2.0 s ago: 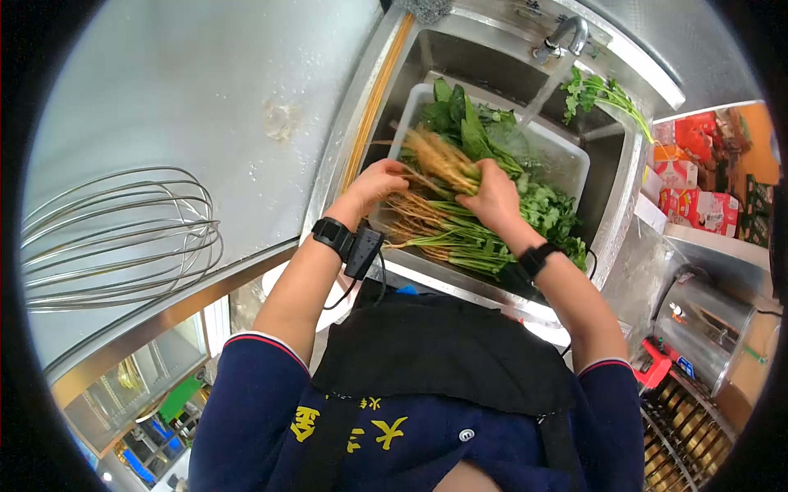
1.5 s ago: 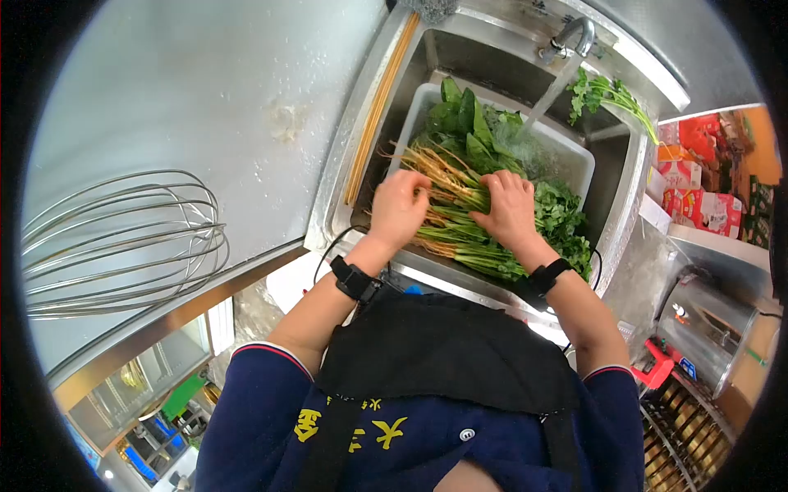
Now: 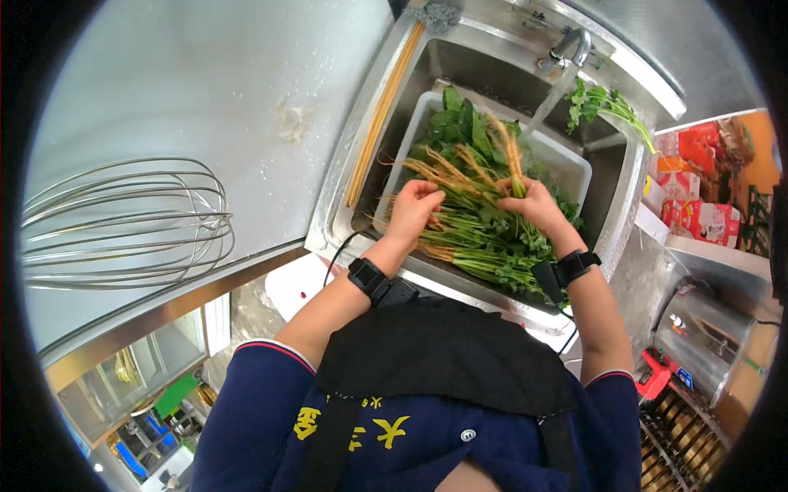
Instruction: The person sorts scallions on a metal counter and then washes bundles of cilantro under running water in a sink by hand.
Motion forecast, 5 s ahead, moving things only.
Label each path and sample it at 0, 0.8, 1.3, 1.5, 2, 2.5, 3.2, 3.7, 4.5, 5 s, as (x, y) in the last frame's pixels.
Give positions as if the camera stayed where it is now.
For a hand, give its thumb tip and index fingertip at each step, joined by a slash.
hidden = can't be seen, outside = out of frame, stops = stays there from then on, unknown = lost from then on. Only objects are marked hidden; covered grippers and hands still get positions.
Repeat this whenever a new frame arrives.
bunch of cilantro with roots: (518, 191) (594, 210) (697, 211) (615, 194) (575, 186) (562, 174) (556, 167) (572, 181) (575, 158) (571, 173)
left hand: (442, 189)/(436, 185) (445, 180)/(448, 186) (450, 222)/(429, 231) (570, 162)/(562, 116) (579, 156)/(580, 155) (536, 116)/(533, 111) (558, 105)/(552, 94) (548, 129)/(546, 117) (570, 144)/(564, 106) (560, 123)/(567, 123)
right hand: (499, 203)/(498, 184) (611, 194)/(606, 181) (743, 203)/(732, 168) (631, 155)/(609, 131) (619, 146)/(601, 127) (630, 141)/(622, 139) (557, 152)/(562, 148) (636, 144)/(632, 146) (570, 116)/(580, 117) (598, 112)/(596, 109)

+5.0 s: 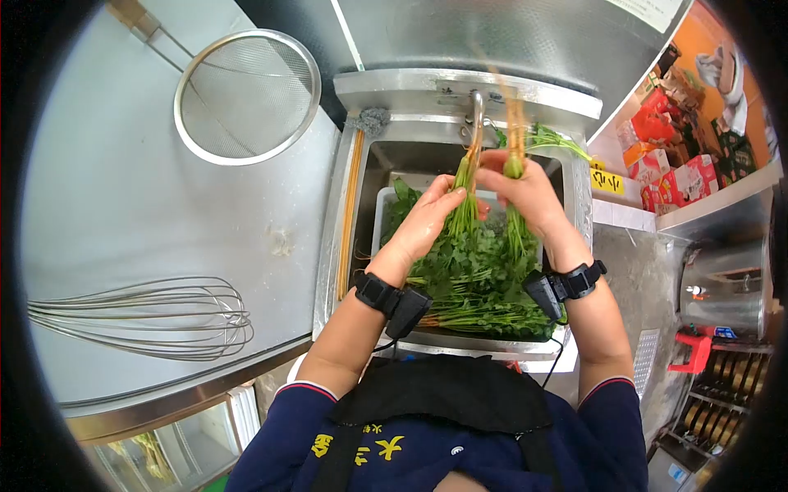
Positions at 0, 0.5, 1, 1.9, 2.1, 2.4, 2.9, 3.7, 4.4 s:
bunch of cilantro with roots: (486, 221) (496, 221) (498, 222) (536, 217) (519, 211) (505, 214) (522, 221) (501, 220) (479, 217)
left hand: (463, 188)/(474, 184) (464, 181)/(475, 182) (461, 177)/(471, 177) (448, 165)/(455, 165) (493, 176)/(503, 164) (484, 180)/(489, 180) (450, 156)/(447, 155) (476, 181)/(490, 177) (487, 188)/(484, 179)
right hand: (488, 165)/(490, 162) (487, 166)/(487, 168) (480, 173)/(481, 173) (533, 133)/(530, 147) (505, 136)/(504, 151) (503, 149)/(500, 152) (505, 190)/(510, 186) (504, 150)/(495, 154) (475, 165)/(477, 166)

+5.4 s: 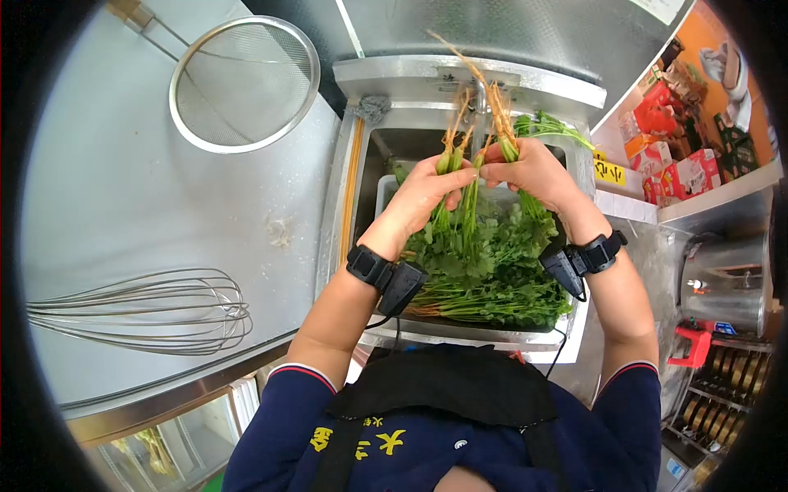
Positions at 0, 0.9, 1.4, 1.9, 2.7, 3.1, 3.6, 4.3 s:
bunch of cilantro with roots: (478, 212) (475, 215) (464, 210) (465, 206) (464, 203) (465, 209) (463, 209) (473, 212)
left hand: (474, 167)/(470, 170) (478, 172)/(484, 174) (459, 156)/(462, 155) (474, 177)/(474, 179) (475, 168)/(475, 167) (463, 169)/(465, 169) (478, 182)/(484, 173) (491, 209)/(500, 198)
right hand: (486, 169)/(482, 162) (477, 148)/(471, 147) (462, 154)/(463, 152) (496, 156)/(498, 149) (480, 138)/(469, 137) (492, 139)/(484, 135) (474, 158)/(465, 155) (473, 161)/(472, 168)

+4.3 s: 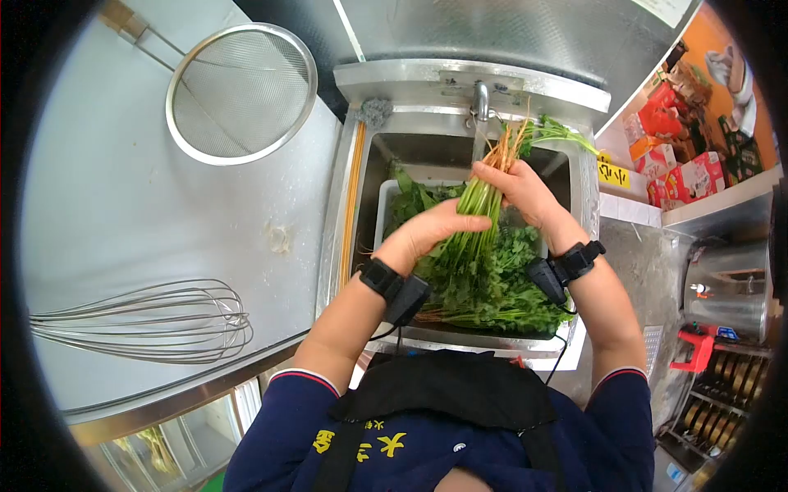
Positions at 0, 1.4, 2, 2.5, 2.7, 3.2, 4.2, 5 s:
bunch of cilantro with roots: (474, 221) (464, 212) (458, 213) (455, 216) (459, 214) (458, 217) (453, 212) (468, 212)
left hand: (492, 219)/(502, 207) (472, 183)/(479, 195) (465, 184)/(471, 194) (459, 186)/(464, 195) (468, 182)/(473, 192) (467, 186)/(477, 197) (465, 186)/(476, 198) (472, 179)/(479, 199)
right hand: (474, 170)/(473, 177) (474, 154)/(471, 169) (476, 153)/(469, 165) (468, 158)/(466, 176) (472, 159)/(470, 169) (472, 151)/(472, 169) (521, 129)/(505, 138) (477, 160)/(474, 165)

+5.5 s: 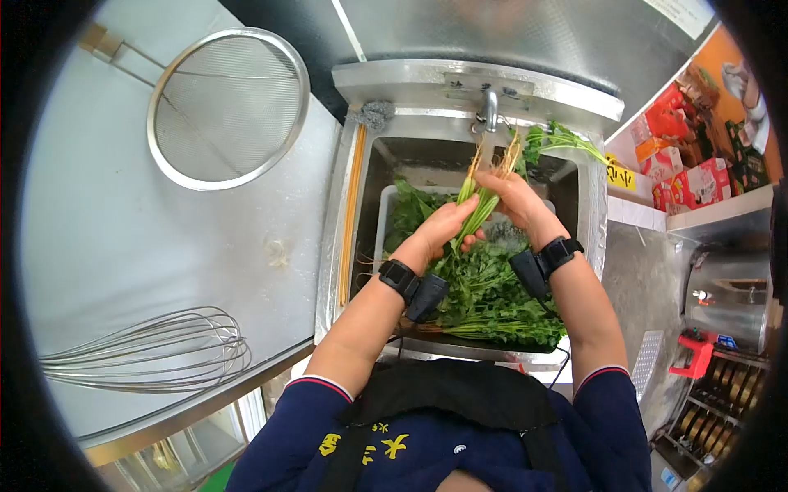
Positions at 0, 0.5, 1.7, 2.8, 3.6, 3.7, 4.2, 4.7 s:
bunch of cilantro with roots: (470, 225) (464, 226) (437, 224) (445, 223) (473, 216) (472, 218) (471, 219) (464, 222)
left hand: (475, 192)/(486, 216) (485, 204)/(483, 221) (464, 209)/(450, 206) (462, 215)/(460, 188) (479, 183)/(492, 211) (474, 182)/(488, 208) (489, 197)/(489, 214) (474, 189)/(478, 201)
right hand: (477, 173)/(474, 177) (496, 156)/(483, 168) (472, 164)/(461, 177) (482, 164)/(476, 170) (483, 158)/(476, 167) (479, 158)/(475, 163) (478, 160)/(476, 166) (484, 154)/(475, 167)

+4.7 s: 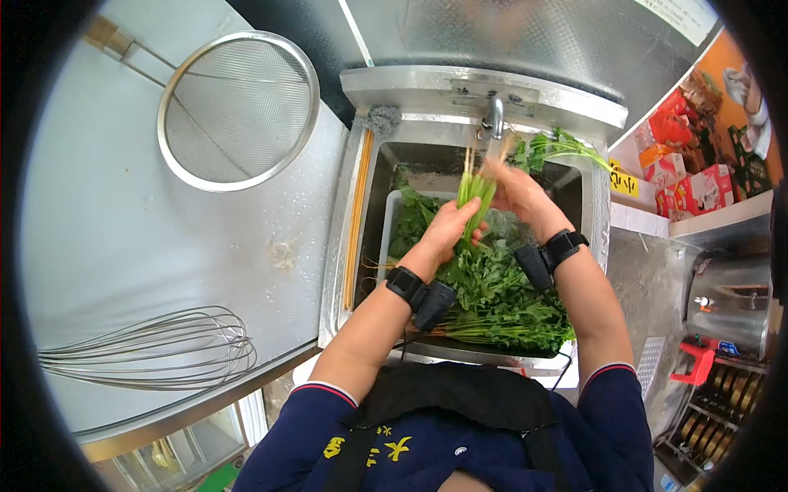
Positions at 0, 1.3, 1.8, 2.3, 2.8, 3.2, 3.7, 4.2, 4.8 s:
bunch of cilantro with roots: (469, 228) (481, 230) (478, 245) (473, 250) (474, 255) (466, 244) (478, 246) (469, 246) (468, 232)
left hand: (479, 195)/(483, 207) (477, 183)/(498, 216) (491, 218)/(496, 233) (489, 225)/(494, 239) (497, 232)/(498, 247) (486, 221)/(490, 236) (498, 220)/(500, 236) (487, 216)/(491, 231) (483, 203)/(487, 214)
right hand: (489, 160)/(480, 173) (481, 170)/(478, 179) (494, 167)/(480, 180) (484, 164)/(476, 182) (496, 166)/(488, 178) (507, 159)/(500, 156) (490, 164)/(485, 175) (483, 163)/(477, 171) (486, 173)/(479, 184)

